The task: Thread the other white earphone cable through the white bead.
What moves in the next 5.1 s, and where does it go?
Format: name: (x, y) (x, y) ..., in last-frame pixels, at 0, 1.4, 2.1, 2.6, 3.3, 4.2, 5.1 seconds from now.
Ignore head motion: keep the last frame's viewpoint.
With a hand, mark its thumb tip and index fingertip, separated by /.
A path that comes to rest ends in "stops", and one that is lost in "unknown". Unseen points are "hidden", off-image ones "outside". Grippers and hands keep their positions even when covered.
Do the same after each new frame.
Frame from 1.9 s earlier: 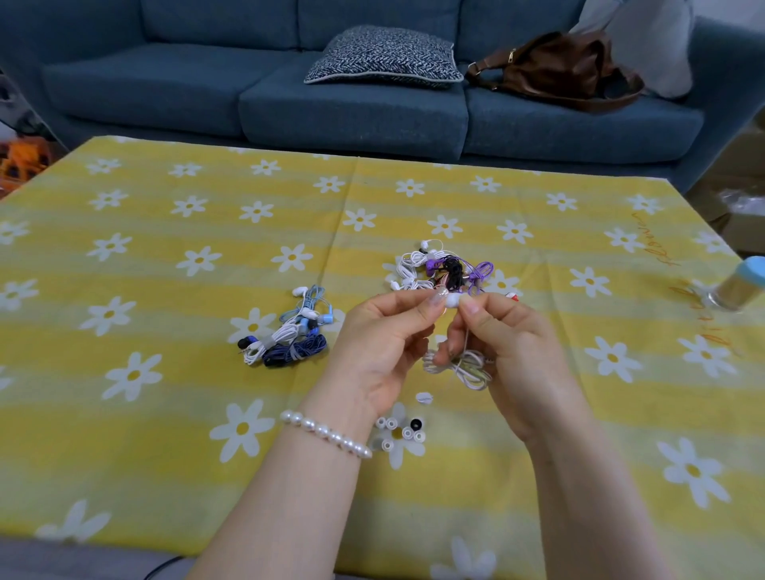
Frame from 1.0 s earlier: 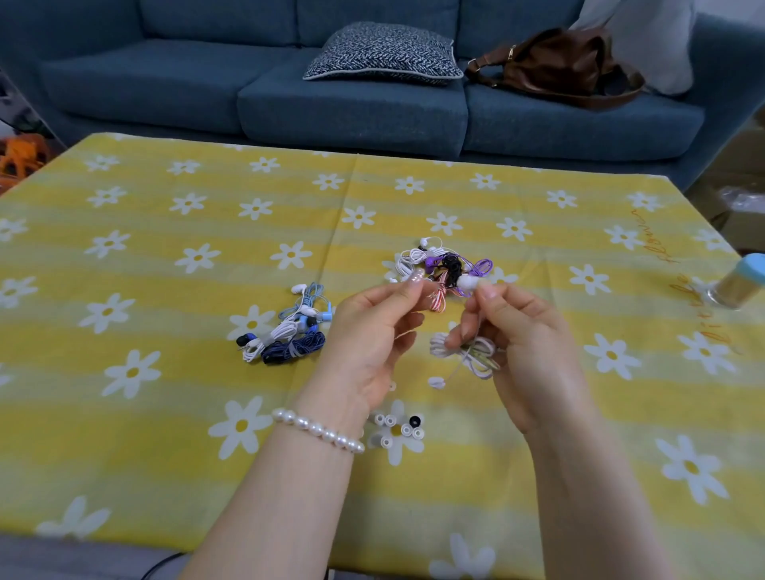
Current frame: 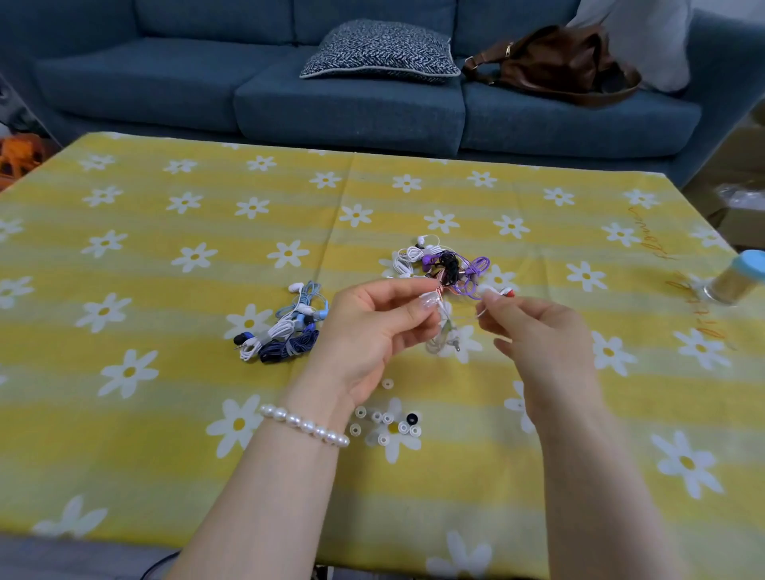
white earphones: (445, 331) (465, 343) stops
left hand: (435, 307)/(442, 289) (371, 378)/(377, 371) (435, 308)/(450, 293) (438, 306)/(451, 292) (436, 306)/(442, 287) (444, 310)/(450, 293) (445, 302)/(449, 291)
right hand: (482, 287)/(476, 312) (497, 269)/(492, 270) (489, 295)/(469, 275) (457, 295)/(456, 285) (454, 294)/(454, 286) (453, 296)/(454, 291) (458, 292)/(457, 285)

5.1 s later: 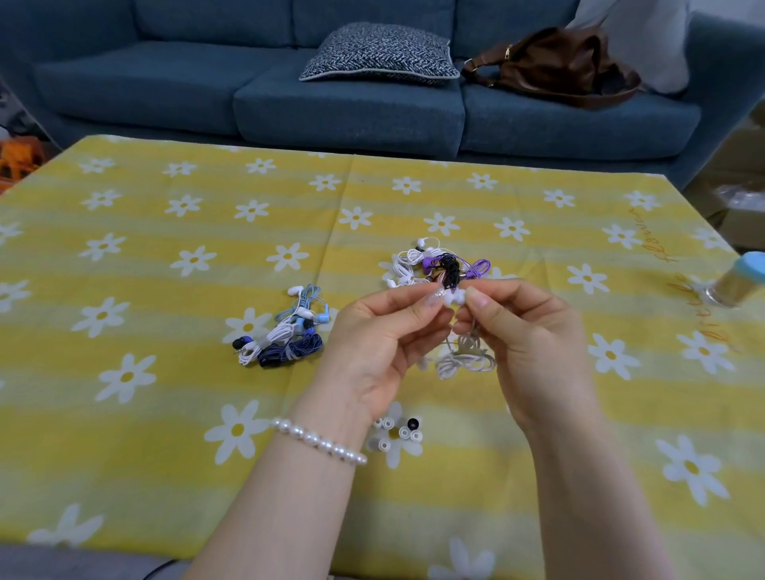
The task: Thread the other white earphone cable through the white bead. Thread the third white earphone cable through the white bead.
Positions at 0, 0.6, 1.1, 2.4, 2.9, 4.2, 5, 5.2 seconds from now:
white earphones: (464, 353) (460, 353) (460, 349) (448, 345) (384, 312) (290, 330) stops
white earphones: (403, 274) (403, 274) (403, 274) (403, 274) (403, 274) (385, 269) (458, 370) (461, 380)
white bead-like ear tip: (447, 297) (450, 296) (454, 291) (446, 279) hidden hidden hidden hidden
left hand: (447, 307)/(451, 295) (446, 300)/(453, 282) (440, 291)/(446, 275) (456, 312)/(446, 285) (403, 321)/(394, 296) (359, 288)/(359, 282) (439, 320)/(451, 310) (430, 312)/(431, 310)
right hand: (460, 296)/(459, 289) (459, 295)/(459, 292) (465, 292)/(462, 285) (463, 292)/(455, 278) (482, 295)/(483, 293) (448, 266)/(425, 279) (427, 314)/(429, 298) (426, 324)/(423, 314)

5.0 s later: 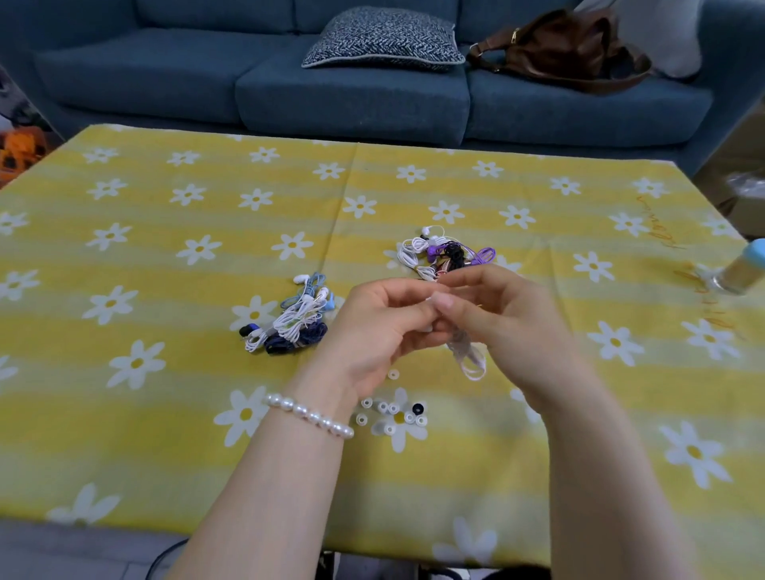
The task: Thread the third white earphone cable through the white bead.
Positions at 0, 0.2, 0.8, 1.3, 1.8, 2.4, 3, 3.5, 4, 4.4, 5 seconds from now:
white earphones: (466, 349) (469, 360) (474, 356) (470, 351) (468, 344) (472, 329) (474, 329) (473, 323) (473, 321) (481, 315) (432, 285)
white bead-like ear tip: (361, 386) (361, 386) (361, 386) hidden hidden (436, 287) (438, 290) (443, 279) (452, 276) (462, 264) hidden
left hand: (445, 306)/(457, 296) (436, 299)/(436, 296) (356, 340)/(367, 347) (362, 384)/(363, 365) (426, 315)/(428, 309) (428, 297)/(439, 280) (432, 299)/(436, 284) (432, 291)/(439, 276) (440, 291)/(449, 269) (450, 313)/(452, 284) (428, 288)/(436, 283)
right hand: (433, 300)/(435, 284) (432, 310)/(429, 300) (443, 298)/(448, 303) (445, 294)/(450, 304) (444, 292)/(445, 301) (451, 286)/(450, 285) (447, 286)/(447, 289) (449, 279)/(447, 279) (456, 278)/(452, 276) (466, 268)/(458, 267) (432, 283)/(434, 259)

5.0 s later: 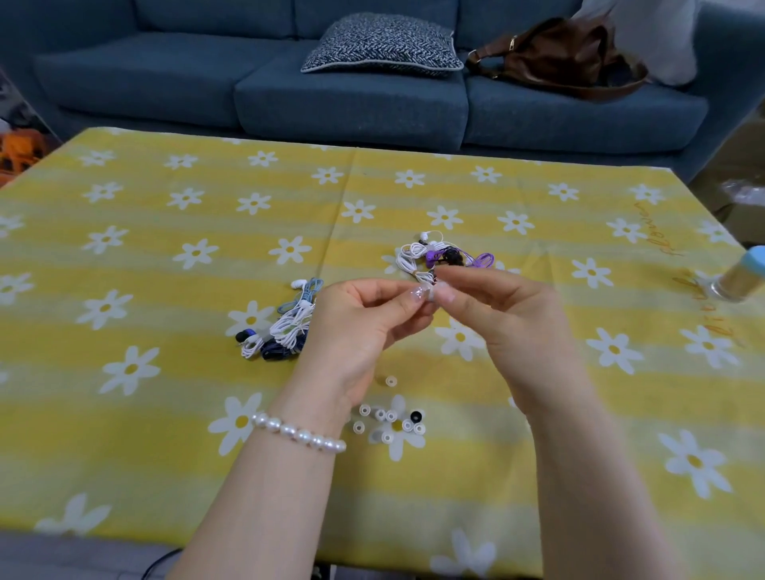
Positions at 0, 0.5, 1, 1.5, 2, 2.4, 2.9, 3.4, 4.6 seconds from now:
white earphones: (430, 294) (425, 332) (461, 318) (459, 324) (443, 346) (442, 346) (444, 346) (446, 341) (450, 337)
white bead-like ear tip: (365, 409) (365, 409) (382, 372) (402, 329) (426, 277) (429, 283) (432, 289) (431, 294) (441, 286)
left hand: (426, 294)/(434, 290) (420, 283)/(431, 295) (357, 398)/(369, 395) (358, 402)/(367, 390) (419, 290)/(423, 277) (426, 292)/(428, 280) (424, 286)/(433, 280) (423, 293)/(431, 281) (426, 292)/(442, 275)
right hand: (430, 290)/(433, 265) (415, 296)/(418, 282) (460, 273)/(466, 268) (460, 273)/(467, 269) (439, 297)/(436, 292) (434, 298)/(434, 294) (434, 298)/(435, 296) (432, 301)/(431, 299) (441, 290)/(440, 292)

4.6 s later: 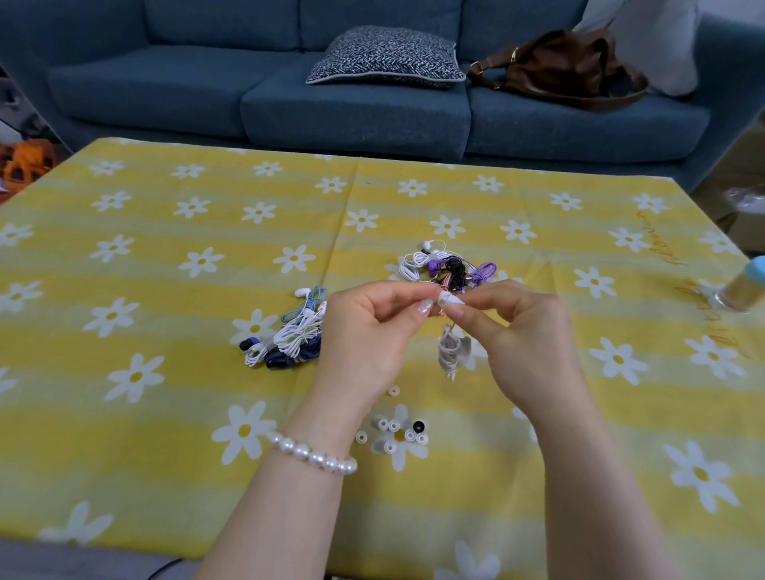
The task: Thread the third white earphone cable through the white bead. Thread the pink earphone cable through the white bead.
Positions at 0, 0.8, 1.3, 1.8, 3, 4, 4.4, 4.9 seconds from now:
white earphones: (453, 348) (447, 343) (445, 339) (443, 344) (429, 322) (282, 333) stops
pink earphones: (446, 283) (446, 283) (446, 283) (446, 283) (446, 283) (446, 283) (430, 287) (467, 264)
left hand: (429, 303)/(445, 286) (430, 306)/(439, 288) (426, 297)/(437, 282) (427, 298)/(442, 281) (452, 344)/(439, 321) (373, 299)/(359, 279) (405, 310)/(401, 295) (410, 300)/(409, 285)
right hand: (444, 301)/(443, 302) (441, 298)/(443, 297) (440, 292)/(440, 291) (439, 290)/(439, 290) (464, 272)/(458, 293) (434, 319)/(433, 299) (424, 318)/(429, 300) (523, 266)/(493, 262)

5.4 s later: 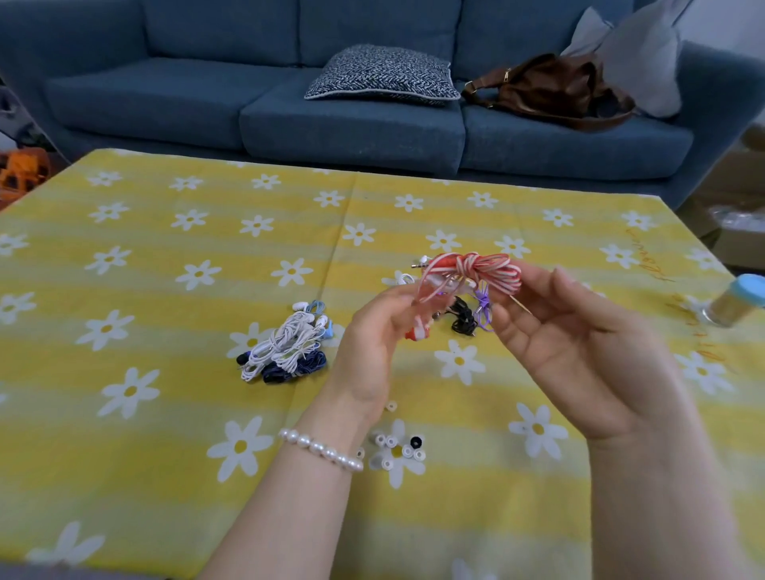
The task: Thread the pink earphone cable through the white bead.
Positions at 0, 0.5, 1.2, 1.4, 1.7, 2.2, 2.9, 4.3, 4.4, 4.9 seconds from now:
pink earphones: (476, 270) (516, 276) (533, 347) (519, 390) (475, 378) (487, 421) (496, 450) (519, 454) (497, 431) (464, 404)
left hand: (413, 299)/(443, 297) (434, 310)/(450, 308) (415, 299)/(424, 304) (456, 316)/(467, 319) (481, 320)/(494, 313) (456, 323)/(467, 314) (439, 340)/(434, 343) (432, 392)/(439, 392) (428, 371)/(431, 361) (442, 359)/(454, 343)
right hand: (549, 268)/(512, 270) (571, 275)/(552, 276) (546, 333)/(540, 315) (524, 345)/(510, 347) (502, 300)/(470, 314) (449, 340)/(444, 322) (460, 331)/(463, 341) (489, 369)/(484, 341) (474, 369)/(473, 350) (451, 345)/(458, 333)

